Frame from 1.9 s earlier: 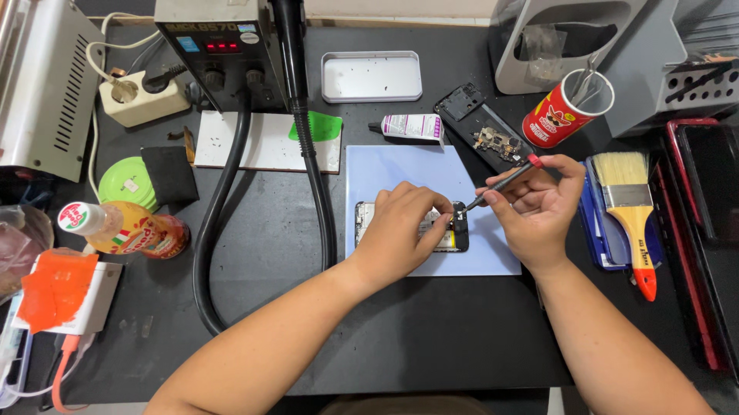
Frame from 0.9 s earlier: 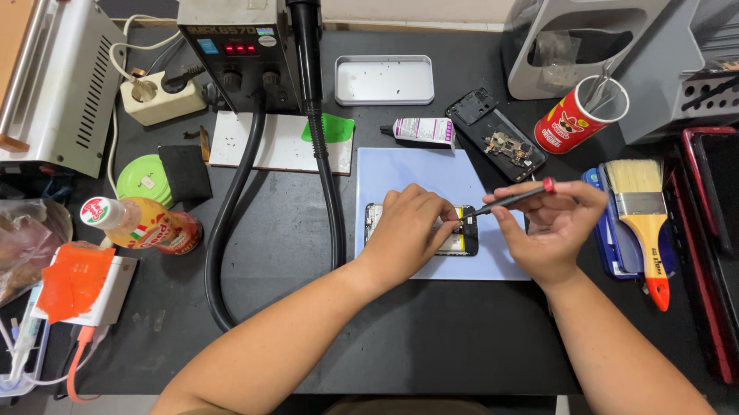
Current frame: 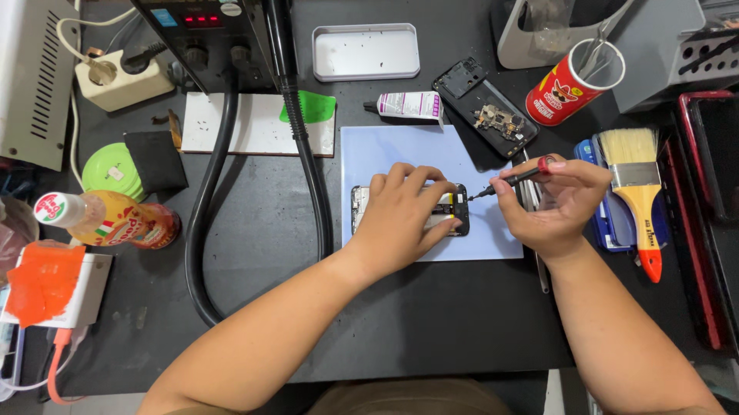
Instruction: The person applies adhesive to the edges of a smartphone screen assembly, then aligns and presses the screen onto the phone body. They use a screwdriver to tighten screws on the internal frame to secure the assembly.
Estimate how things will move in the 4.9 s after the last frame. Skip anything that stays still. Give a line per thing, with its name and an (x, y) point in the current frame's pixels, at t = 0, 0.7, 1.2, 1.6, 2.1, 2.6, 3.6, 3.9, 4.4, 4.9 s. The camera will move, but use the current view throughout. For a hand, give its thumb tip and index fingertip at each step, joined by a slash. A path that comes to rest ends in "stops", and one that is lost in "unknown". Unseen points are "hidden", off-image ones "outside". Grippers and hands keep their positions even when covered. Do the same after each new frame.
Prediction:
left hand: (456, 226)/(453, 192) (460, 231)/(457, 201) (459, 228)/(456, 200) (455, 215)/(449, 207) (452, 216)/(447, 207) (460, 239)/(459, 214) (459, 243)/(453, 225) stops
right hand: (497, 181)/(554, 164) (493, 182)/(542, 165) (497, 182)/(556, 165) (502, 183)/(560, 169) (488, 193)/(552, 182) (504, 181)/(564, 171) (490, 185)/(541, 169) (491, 188)/(534, 166) (496, 185)/(534, 160) (490, 190)/(528, 161)

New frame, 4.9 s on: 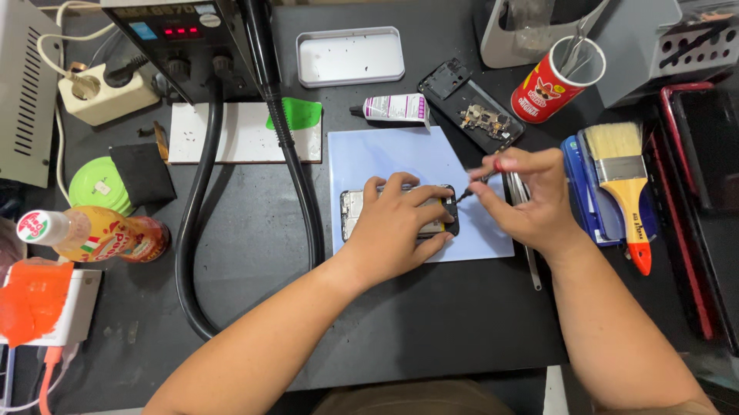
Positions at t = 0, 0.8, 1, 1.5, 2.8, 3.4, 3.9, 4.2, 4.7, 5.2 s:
black precision screwdriver with red cap: (479, 182) (481, 180) (481, 182) (488, 171) (489, 178) (489, 178) (492, 177) (504, 169) (492, 176) (489, 181)
left hand: (446, 241)/(443, 225) (447, 237)/(446, 223) (448, 236)/(447, 222) (445, 228)/(441, 204) (433, 202)/(435, 198) (434, 203)/(433, 198) (434, 201)/(427, 201) (436, 206)/(429, 201) (436, 210)/(427, 204) (440, 218)/(428, 196)
right hand: (475, 190)/(509, 160) (476, 193)/(507, 166) (473, 195)/(503, 167) (474, 187)/(521, 151) (474, 189)/(528, 158) (474, 190)/(530, 158) (477, 187)/(534, 156) (488, 176)/(548, 153) (481, 183)/(538, 153) (476, 190)/(535, 164)

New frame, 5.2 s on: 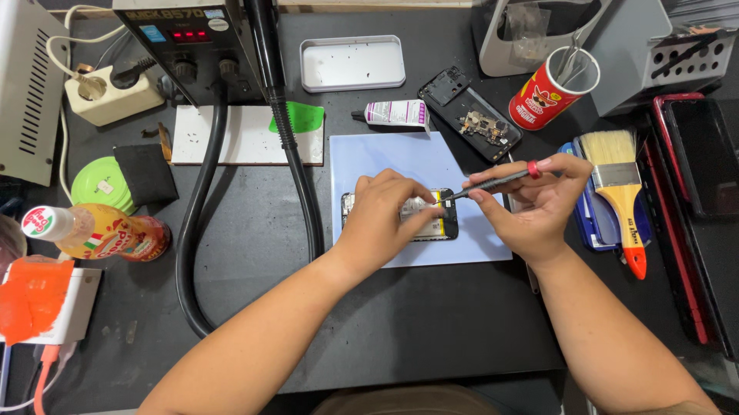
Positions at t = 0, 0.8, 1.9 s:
left hand: (441, 220)/(430, 198) (439, 245)/(437, 205) (440, 225)/(434, 217)
right hand: (476, 193)/(534, 167) (464, 204)/(500, 183) (486, 195)/(535, 170)

